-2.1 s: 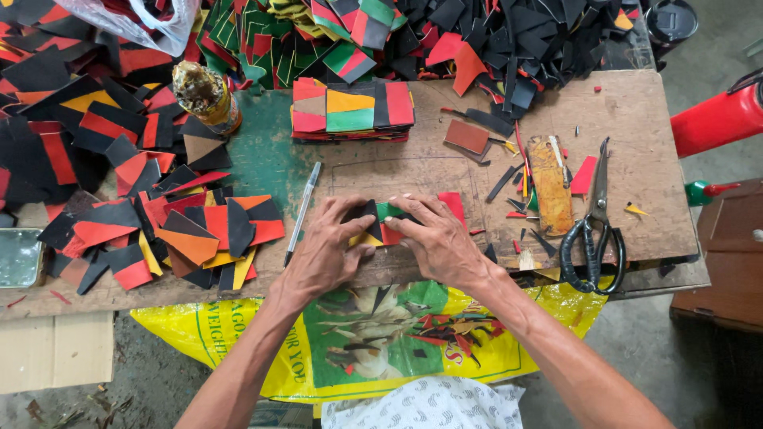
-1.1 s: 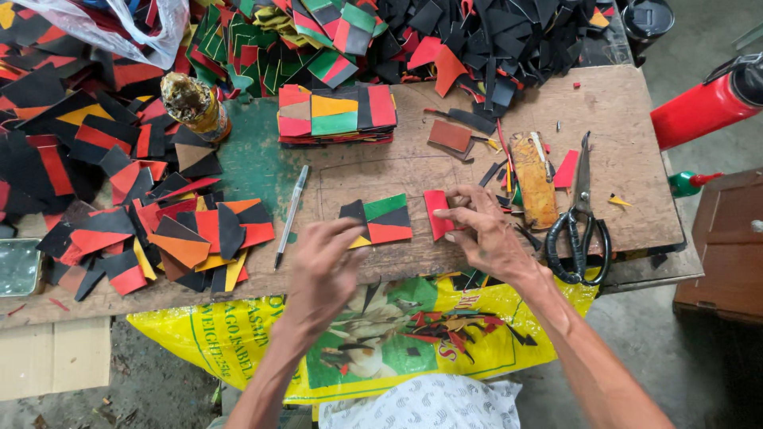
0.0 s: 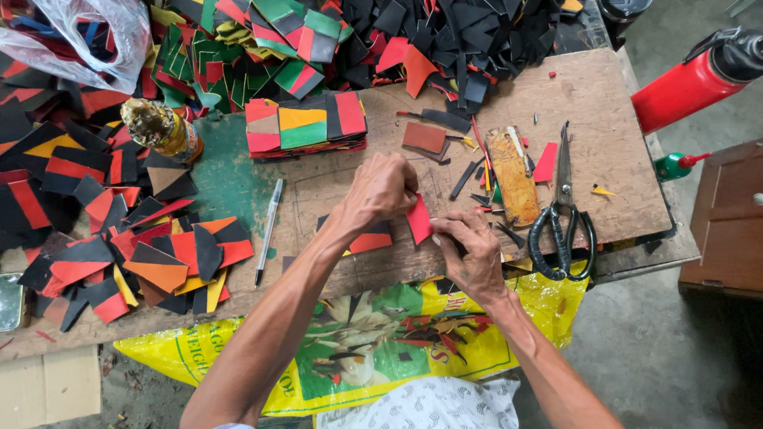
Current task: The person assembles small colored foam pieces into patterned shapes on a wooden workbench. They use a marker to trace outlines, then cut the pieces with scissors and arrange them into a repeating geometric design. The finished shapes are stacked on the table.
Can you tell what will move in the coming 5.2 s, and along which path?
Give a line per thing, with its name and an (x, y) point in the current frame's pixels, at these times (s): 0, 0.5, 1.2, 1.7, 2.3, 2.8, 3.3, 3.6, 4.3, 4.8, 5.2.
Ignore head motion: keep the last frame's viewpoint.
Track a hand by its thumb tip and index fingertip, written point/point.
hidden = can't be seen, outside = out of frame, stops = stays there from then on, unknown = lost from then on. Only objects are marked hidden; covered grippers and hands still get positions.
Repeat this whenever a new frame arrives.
black-handled scissors: (563, 206) (563, 206) (563, 206) (567, 209) (556, 297) (471, 330) (468, 330) (467, 331) (425, 343) (408, 344) (427, 331)
dark brown foam piece: (291, 266) (291, 266) (269, 290) (338, 241) (347, 228) (377, 227) (392, 224) (386, 219) (336, 244) (362, 254) (368, 250)
left hand: (402, 196)/(408, 193) (307, 173)/(306, 159) (271, 297)/(255, 263) (333, 251)/(324, 226) (341, 241)/(333, 214) (367, 230)/(367, 204) (383, 230)/(385, 207) (378, 223)/(379, 198) (330, 251)/(321, 227) (359, 264)/(354, 238) (363, 262)/(358, 234)
right hand: (441, 236)/(435, 223) (425, 233)/(424, 225) (516, 240)/(517, 224) (570, 247)/(587, 218) (571, 343)/(535, 321) (448, 354)/(463, 367) (441, 354)/(458, 366) (441, 357)/(457, 366) (404, 379)/(420, 360) (391, 374)/(411, 360) (408, 357)/(425, 349)

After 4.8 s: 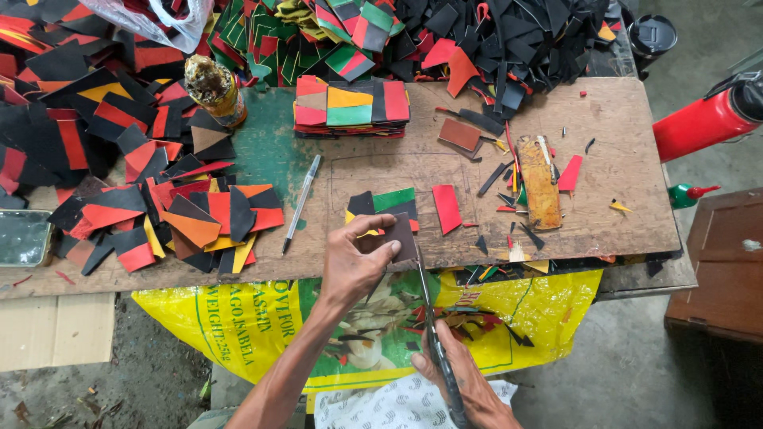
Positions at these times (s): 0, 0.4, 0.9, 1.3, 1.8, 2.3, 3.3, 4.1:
black-handled scissors: (432, 331) (452, 320) (441, 313) (442, 312) (444, 312) (444, 310) (481, 290) (559, 214)
dark brown foam piece: (399, 237) (406, 234) (420, 232) (419, 234) (421, 235) (420, 235) (485, 227) (426, 210)
left hand: (396, 245)/(394, 220) (401, 243)/(399, 216) (418, 242)/(414, 213) (418, 244)/(415, 214) (422, 247)/(416, 216) (423, 249)/(418, 218) (481, 242)/(482, 209) (416, 195)/(421, 185)
right hand: (413, 357)/(431, 348) (431, 343)/(445, 340) (419, 337)/(435, 333) (420, 333)/(437, 336) (431, 336)/(442, 337) (436, 337)/(442, 341) (463, 306)/(470, 324) (546, 232)/(564, 212)

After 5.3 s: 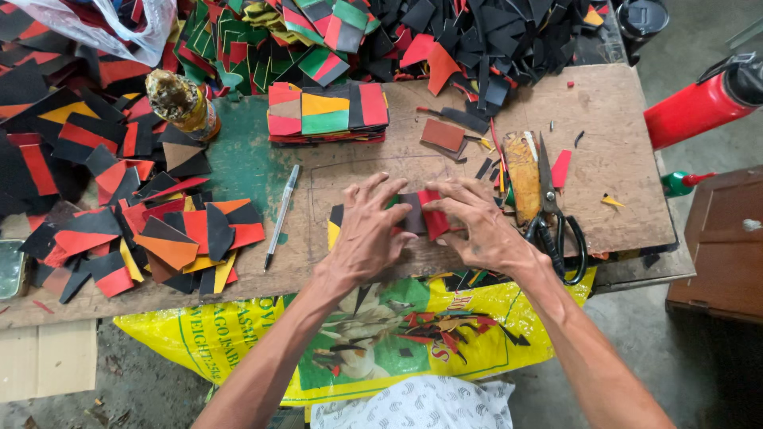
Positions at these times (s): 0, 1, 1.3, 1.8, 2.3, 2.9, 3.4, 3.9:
black-handled scissors: (550, 209) (550, 209) (558, 208) (578, 211) stops
stained yellow-brown rectangular template: (522, 179) (522, 179) (522, 179) (522, 179) (606, 142) (372, 216) (386, 222) (389, 220)
left hand: (409, 242)/(408, 211) (378, 225)/(367, 196) (315, 242)/(310, 222) (315, 248)/(310, 227) (321, 230)/(313, 206) (336, 213)/(330, 195) (355, 223)/(347, 208) (360, 220)/(350, 206)
right hand: (447, 242)/(427, 207) (498, 203)/(501, 179) (544, 217)/(559, 194) (537, 201)/(567, 181) (589, 168)/(599, 152) (459, 204)/(454, 194) (451, 228)/(448, 206) (454, 226)/(446, 200)

